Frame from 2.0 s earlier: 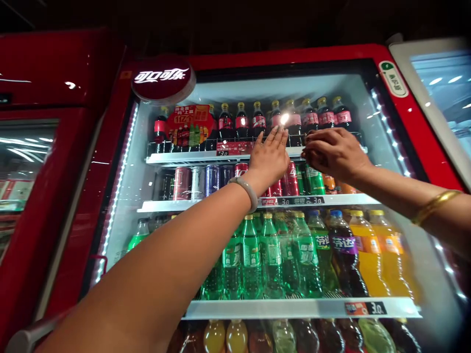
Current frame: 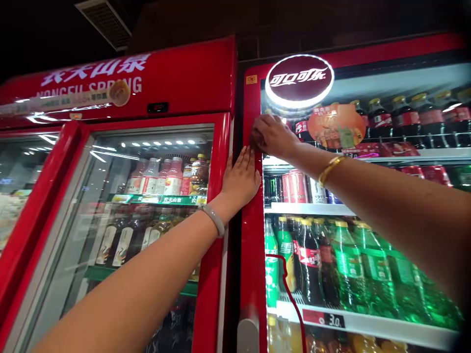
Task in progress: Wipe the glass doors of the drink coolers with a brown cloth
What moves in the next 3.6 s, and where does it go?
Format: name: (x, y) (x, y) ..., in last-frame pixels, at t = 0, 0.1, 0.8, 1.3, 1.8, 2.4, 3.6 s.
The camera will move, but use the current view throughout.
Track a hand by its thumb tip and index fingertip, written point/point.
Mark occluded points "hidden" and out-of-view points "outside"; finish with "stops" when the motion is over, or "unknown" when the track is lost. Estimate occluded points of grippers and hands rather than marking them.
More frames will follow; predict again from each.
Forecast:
brown cloth: (258, 136) (255, 133) (259, 242) (268, 308) (280, 350) outside outside
left hand: (257, 172)/(255, 153) (256, 174)/(253, 155) (247, 248)/(246, 218) (251, 290)/(253, 253) outside/(260, 321) outside outside
right hand: (257, 141)/(253, 134) (254, 138)/(252, 131) (255, 243)/(251, 233) (264, 318)/(258, 302) outside/(265, 338) outside outside

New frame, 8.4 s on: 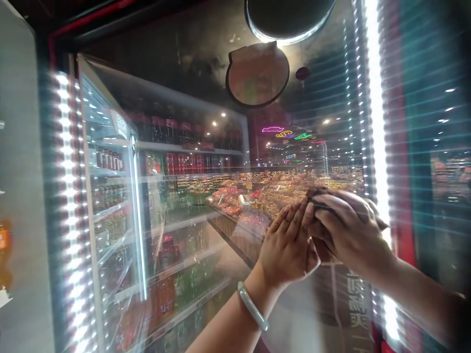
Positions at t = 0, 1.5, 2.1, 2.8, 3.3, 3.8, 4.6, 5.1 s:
brown cloth: (324, 208) (286, 129) (244, 144) (235, 130) (208, 131) (171, 146) (134, 142) (114, 159)
red-framed glass Coca-Cola cooler door: (235, 245) (225, 233) (224, 240) (215, 235) (212, 233) (201, 240) (187, 239) (184, 238)
left hand: (313, 244)/(311, 207) (262, 144)/(262, 122) (233, 156)/(233, 132) (207, 158)/(210, 135) (184, 165)/(182, 141) (164, 172)/(163, 151) (120, 184)/(119, 164) (104, 180)/(110, 163)
right hand: (316, 220)/(310, 211) (279, 136)/(279, 127) (241, 161)/(236, 152) (227, 145)/(223, 136) (206, 148)/(202, 139) (176, 162)/(165, 154) (135, 158)/(127, 150) (111, 176)/(104, 169)

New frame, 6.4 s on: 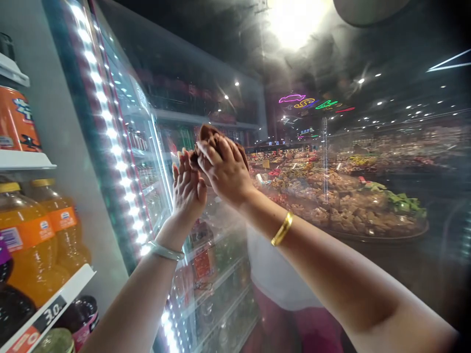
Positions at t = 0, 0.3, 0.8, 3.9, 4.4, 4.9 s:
brown cloth: (212, 147) (249, 160) (278, 173) (429, 251) (389, 290) (354, 313)
red-framed glass Coca-Cola cooler door: (302, 211) (291, 200) (284, 195) (341, 188) (321, 192) (302, 194)
left hand: (204, 182)/(194, 158) (216, 195)/(206, 171) (239, 215)/(227, 192) (410, 301)/(396, 259) (366, 307)/(358, 272) (329, 313)/(321, 280)
right hand: (213, 170)/(200, 157) (240, 185)/(227, 171) (265, 204)/(257, 189) (410, 282)/(420, 272) (380, 304)/(381, 302) (347, 314)/(342, 318)

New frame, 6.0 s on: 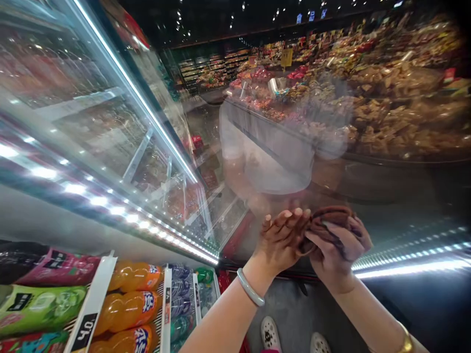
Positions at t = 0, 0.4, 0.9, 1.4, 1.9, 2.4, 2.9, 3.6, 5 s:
brown cloth: (336, 225) (322, 213) (284, 214) (253, 229) (226, 242) (222, 250) (250, 255) (115, 125) (306, 194)
red-framed glass Coca-Cola cooler door: (302, 98) (287, 119) (264, 146) (239, 168) (218, 175) (222, 177) (231, 182) outside hidden
left hand: (299, 234)/(304, 213) (269, 232)/(269, 215) (250, 229)/(247, 216) (234, 239)/(223, 227) (216, 243)/(205, 232) (223, 249)/(207, 239) (237, 252)/(228, 242) (169, 174)/(142, 142) (287, 204)/(273, 162)

